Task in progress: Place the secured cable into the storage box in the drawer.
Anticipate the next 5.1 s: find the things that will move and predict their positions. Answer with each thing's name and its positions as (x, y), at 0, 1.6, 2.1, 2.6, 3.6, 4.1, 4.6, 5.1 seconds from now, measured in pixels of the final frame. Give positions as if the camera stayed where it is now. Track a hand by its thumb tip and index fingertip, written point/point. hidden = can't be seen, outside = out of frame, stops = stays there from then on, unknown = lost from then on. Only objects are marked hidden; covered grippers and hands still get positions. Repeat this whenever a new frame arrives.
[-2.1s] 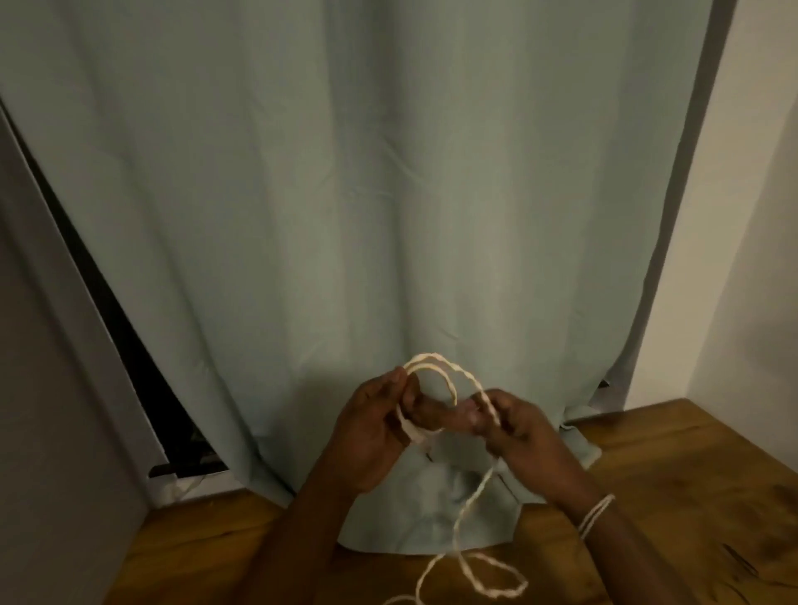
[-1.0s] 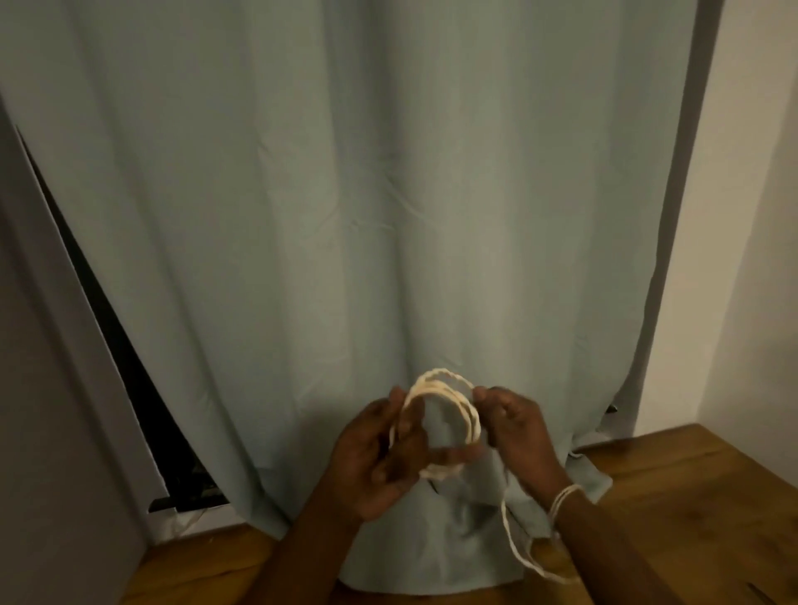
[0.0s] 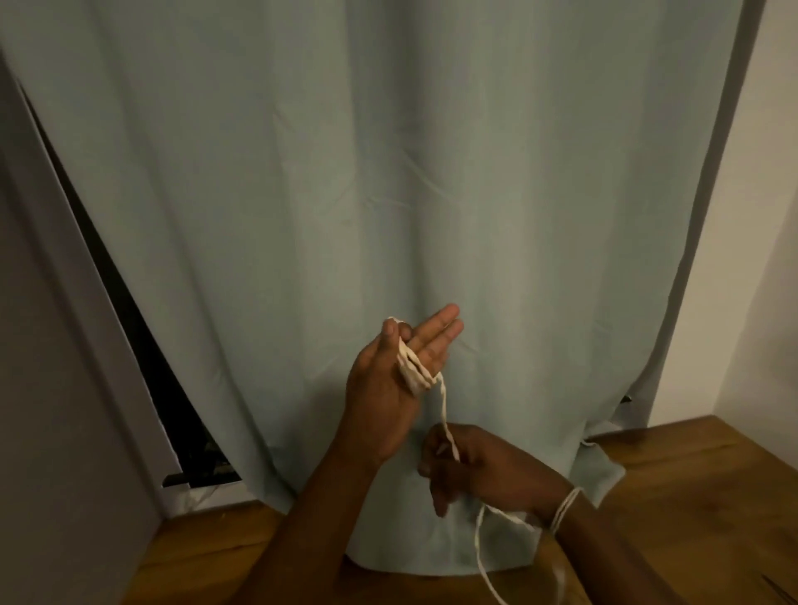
twisted white cable: (416, 369) (427, 367) (433, 372) (444, 391) (562, 489) (593, 477) (581, 470) (565, 454)
black zip tie: hidden hidden hidden hidden outside outside outside (667, 488)
left hand: (413, 322)/(429, 339) (459, 378)/(482, 360) (471, 389)/(466, 393) (475, 399)/(476, 406) (558, 438)/(573, 475) (569, 434)/(574, 457) (556, 433)/(568, 451) (533, 416)/(546, 437)
right hand: (430, 470)/(428, 472) (424, 437)/(416, 427) (466, 420)/(450, 410) (457, 434)/(477, 425) (566, 413)/(570, 453) (623, 436)/(605, 443) outside (658, 482)/(641, 479)

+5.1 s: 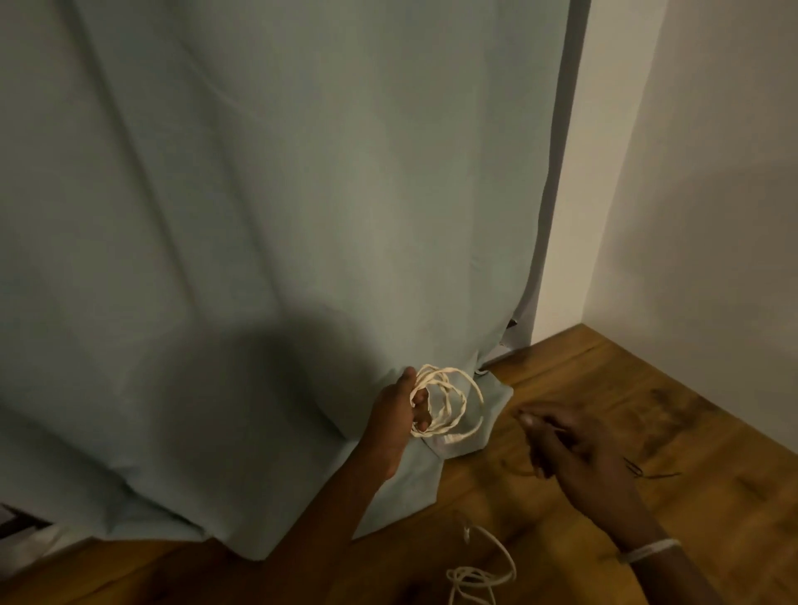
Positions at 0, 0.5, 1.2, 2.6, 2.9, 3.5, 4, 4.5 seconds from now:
twisted white cable: (445, 404) (417, 395) (444, 389) (400, 405) (395, 412) (386, 427) (377, 424) (389, 418)
black zip tie: (536, 420) (430, 422) (409, 372) (378, 413) (378, 402) (377, 382) (382, 424) (399, 419)
left hand: (412, 371)/(426, 391) (383, 360)/(406, 380) (419, 380)/(436, 410) (366, 388)/(367, 405) unknown
right hand: (527, 419)/(511, 420) (435, 389)/(436, 389) (430, 399)/(419, 400) (403, 420)/(396, 435) unknown

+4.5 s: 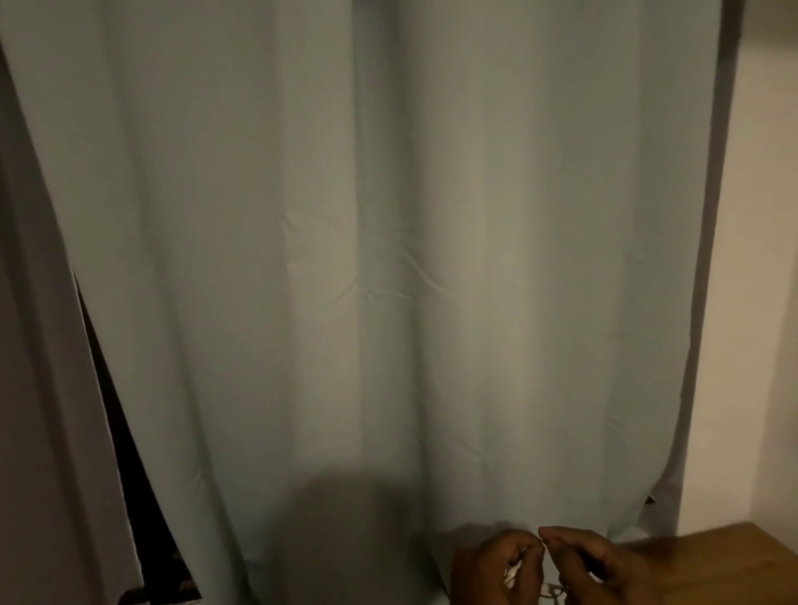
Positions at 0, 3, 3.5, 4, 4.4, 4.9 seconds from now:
twisted white cable: (539, 585) hidden (552, 598) (550, 600) (540, 553) (543, 552)
black zip tie: (551, 589) hidden (569, 571) (571, 577) (532, 529) (536, 539)

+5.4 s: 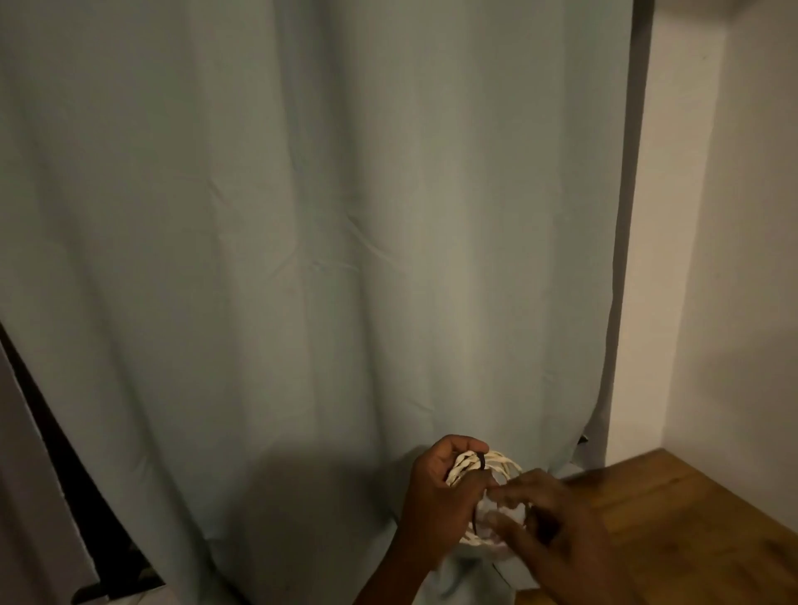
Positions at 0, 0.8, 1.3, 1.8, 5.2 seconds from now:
twisted white cable: (486, 496) (526, 525) (514, 517) (505, 510) hidden
black zip tie: (480, 480) (512, 493) (502, 486) (494, 481) hidden
left hand: (483, 475)/(486, 456) (507, 497)/(522, 486) unknown
right hand: (492, 505)/(491, 497) (553, 526)/(522, 521) unknown

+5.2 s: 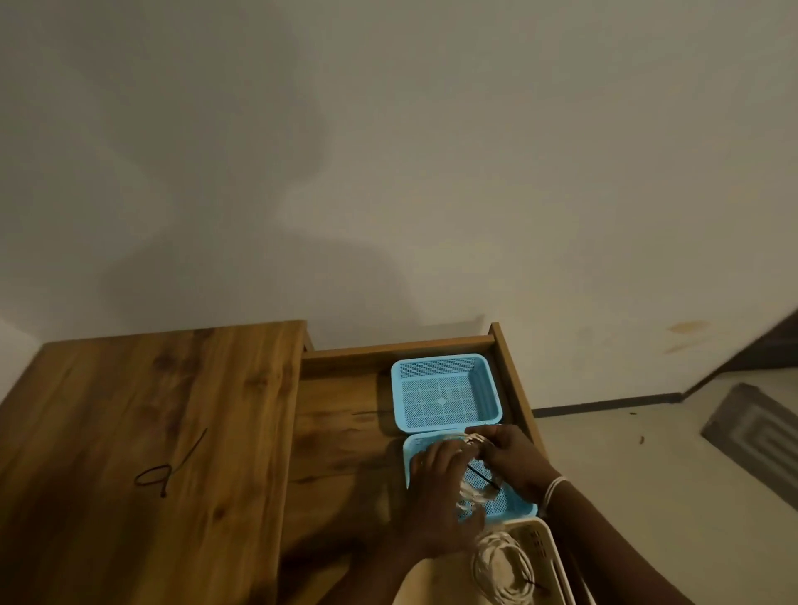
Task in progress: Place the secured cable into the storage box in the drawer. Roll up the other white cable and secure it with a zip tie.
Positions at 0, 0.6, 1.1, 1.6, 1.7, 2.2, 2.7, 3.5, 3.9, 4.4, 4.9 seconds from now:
twisted white cable: (476, 472) (457, 469) (462, 458) (480, 484) (480, 484) hidden hidden hidden hidden hidden hidden
left hand: (487, 497)/(475, 448) (439, 468)/(431, 458) (447, 473)/(443, 472) (416, 470)/(413, 458) (356, 486)/(349, 474) outside outside unknown
right hand: (475, 445)/(461, 445) (467, 459)/(454, 452) (469, 468)/(473, 453) (426, 453)/(427, 435) (369, 473)/(367, 452) outside outside outside outside outside outside

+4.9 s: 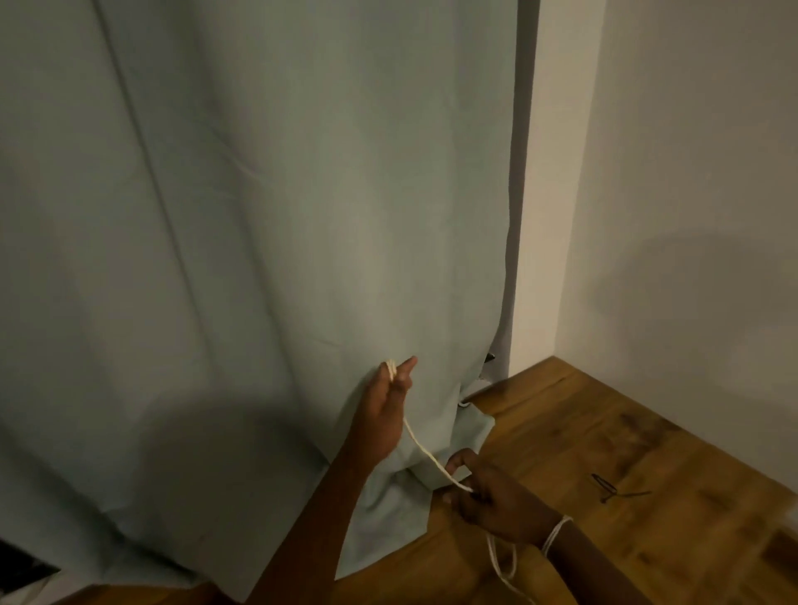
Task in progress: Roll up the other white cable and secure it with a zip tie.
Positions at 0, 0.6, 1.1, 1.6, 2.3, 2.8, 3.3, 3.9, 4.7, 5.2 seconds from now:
smooth white cable: (430, 455) (460, 422) (452, 419) (456, 444) (439, 376) (467, 398) (442, 426) (434, 388) (413, 391) (414, 401)
left hand: (402, 371)/(416, 363) (429, 385)/(442, 409) (416, 377)/(432, 401) (455, 434)/(451, 440) (455, 373)/(469, 370) (457, 371)/(468, 389) (459, 428)/(455, 446) (411, 375)/(418, 386) (427, 384)/(443, 389) (407, 371)/(440, 381)
right hand: (445, 488)/(446, 476) (454, 460)/(436, 461) (463, 448)/(459, 455) (488, 443)/(489, 443) (459, 437)/(477, 502) (478, 420)/(470, 413) (481, 435)/(473, 427) (491, 407)/(466, 438) (451, 461)/(457, 454) (442, 474)/(440, 478)

